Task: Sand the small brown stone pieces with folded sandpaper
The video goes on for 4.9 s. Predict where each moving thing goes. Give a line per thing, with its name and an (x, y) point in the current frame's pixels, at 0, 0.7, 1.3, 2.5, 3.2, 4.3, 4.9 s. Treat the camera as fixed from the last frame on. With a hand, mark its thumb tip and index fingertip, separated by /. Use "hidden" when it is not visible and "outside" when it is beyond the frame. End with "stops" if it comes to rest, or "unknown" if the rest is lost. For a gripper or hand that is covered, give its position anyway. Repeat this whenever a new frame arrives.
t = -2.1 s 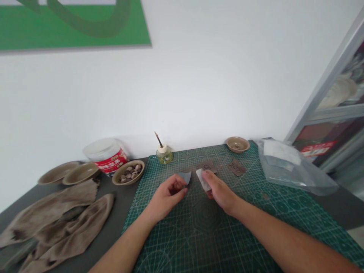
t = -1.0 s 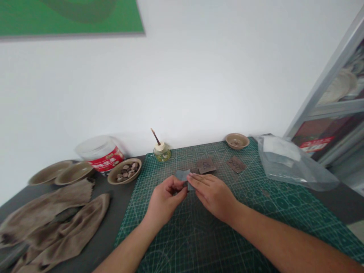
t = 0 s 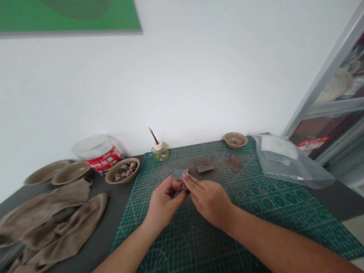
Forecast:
folded light gray sandpaper: (185, 186) (187, 185) (186, 185) (193, 181) hidden (194, 182) (195, 180)
right hand: (193, 190)/(182, 176) (193, 191)/(182, 176) (192, 192)/(183, 176) (196, 184)/(194, 179) (194, 191)/(184, 180) (198, 185)/(189, 173) (193, 192)/(181, 179)

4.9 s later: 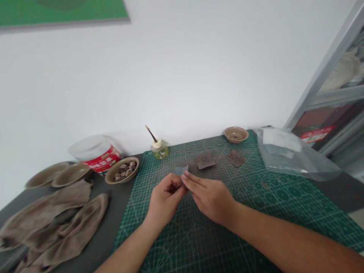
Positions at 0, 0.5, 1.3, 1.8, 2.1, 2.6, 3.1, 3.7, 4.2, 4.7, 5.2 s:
left hand: (187, 185)/(182, 191) (187, 182)/(185, 182) (189, 186)/(186, 183) (189, 186)/(184, 184) (189, 188)/(184, 186) (190, 189)/(186, 183) (190, 188)/(186, 185) (191, 191)/(185, 186) (191, 191)/(188, 185) (190, 191)/(188, 186) (188, 189)/(188, 190)
right hand: (194, 189)/(181, 177) (197, 181)/(195, 177) (194, 181)/(194, 179) (195, 182)/(193, 180) (194, 185)/(190, 182) (193, 187)/(187, 182) (193, 186)/(187, 182) (191, 187)/(189, 184) (191, 187)/(186, 185) (192, 184)/(190, 181) (191, 183)/(191, 183)

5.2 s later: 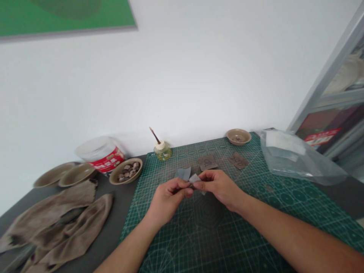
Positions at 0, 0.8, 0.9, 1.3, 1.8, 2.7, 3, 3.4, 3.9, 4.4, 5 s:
folded light gray sandpaper: (197, 182) (196, 181) (196, 181) (196, 179) (197, 177) (204, 182) (200, 184) (202, 189) (198, 188) (206, 184) (202, 180)
small brown stone piece: (191, 187) (191, 185) (190, 185) (191, 184) (193, 184) (189, 184) (188, 187) (189, 188) (189, 187) (183, 181) (181, 180)
left hand: (191, 191)/(191, 192) (190, 188)/(189, 190) (191, 189)/(188, 190) (192, 190)/(191, 192) (195, 189)/(193, 192) (192, 190)/(191, 183) (191, 192)/(189, 185) (193, 195)/(190, 188) (192, 194)/(189, 187) (187, 187)/(184, 181) (180, 183)/(180, 177)
right hand: (194, 185)/(194, 185) (195, 183)/(191, 187) (195, 184)/(192, 187) (194, 181)/(194, 186) (195, 180)/(193, 182) (194, 182)/(191, 180) (193, 188)/(189, 185) (194, 190)/(190, 190) (198, 189)/(192, 189) (199, 186)/(195, 184) (199, 178)/(203, 169)

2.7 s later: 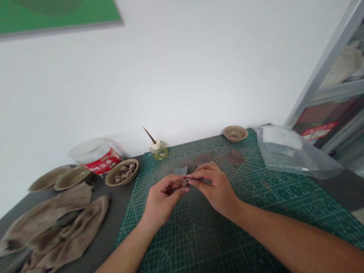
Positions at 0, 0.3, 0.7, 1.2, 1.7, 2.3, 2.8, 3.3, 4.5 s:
folded light gray sandpaper: (199, 180) (194, 183) (197, 188) (193, 187) (201, 183) (197, 179) (197, 176) (196, 203) (198, 203)
small brown stone piece: (185, 183) (184, 186) (185, 187) (184, 186) (178, 180) (176, 180) (176, 181) (175, 178) (198, 198)
left hand: (188, 189)/(187, 182) (187, 191)/(185, 184) (189, 194)/(186, 187) (188, 193)/(185, 186) (182, 187)/(179, 180) (174, 182)/(175, 177) (174, 184)/(173, 176) (175, 184)/(172, 175) (195, 205)/(200, 198)
right hand: (189, 181)/(186, 179) (188, 188)/(183, 185) (190, 190)/(185, 189) (194, 188)/(187, 189) (194, 185)/(191, 183) (194, 177)/(199, 168) (192, 178)/(193, 175) (189, 213)/(189, 196) (203, 202)/(202, 199)

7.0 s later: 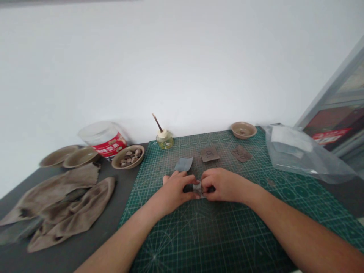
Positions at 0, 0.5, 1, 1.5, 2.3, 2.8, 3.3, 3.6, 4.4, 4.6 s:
folded light gray sandpaper: (198, 190) (201, 190) (201, 189) (200, 190) (202, 189) (203, 194) (202, 182) (201, 178) (209, 172) (203, 166)
small brown stone piece: hidden hidden hidden hidden (194, 183) (177, 171) (179, 171) (180, 174) (188, 173) (190, 173)
left hand: (199, 197)/(196, 188) (199, 197)/(197, 187) (198, 197)/(197, 187) (199, 197)/(197, 187) (197, 189)/(197, 187) (186, 171)/(182, 171) (187, 173)/(184, 173) (188, 174)/(185, 173) (192, 177)/(187, 177) (193, 177)/(193, 174)
right hand: (208, 194)/(210, 194) (209, 194)/(210, 194) (207, 194)/(210, 193) (207, 195)/(209, 194) (197, 190)/(196, 185) (208, 203)/(207, 191) (207, 192)/(201, 181) (205, 191)/(203, 180) (211, 172)/(210, 171) (200, 173)/(203, 172)

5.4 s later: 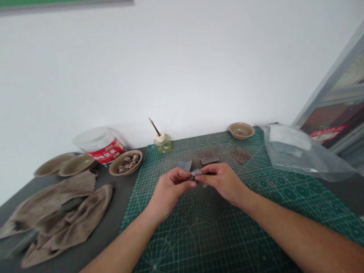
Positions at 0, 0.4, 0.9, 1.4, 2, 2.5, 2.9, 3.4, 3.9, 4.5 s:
right hand: (195, 177)/(193, 179) (196, 178)/(192, 179) (196, 179)/(193, 178) (195, 180)/(192, 179) (196, 180)/(193, 180) (199, 173)/(197, 172) (195, 183)/(189, 181) (195, 185)/(190, 181) (196, 185)/(193, 185) (196, 185)/(189, 181)

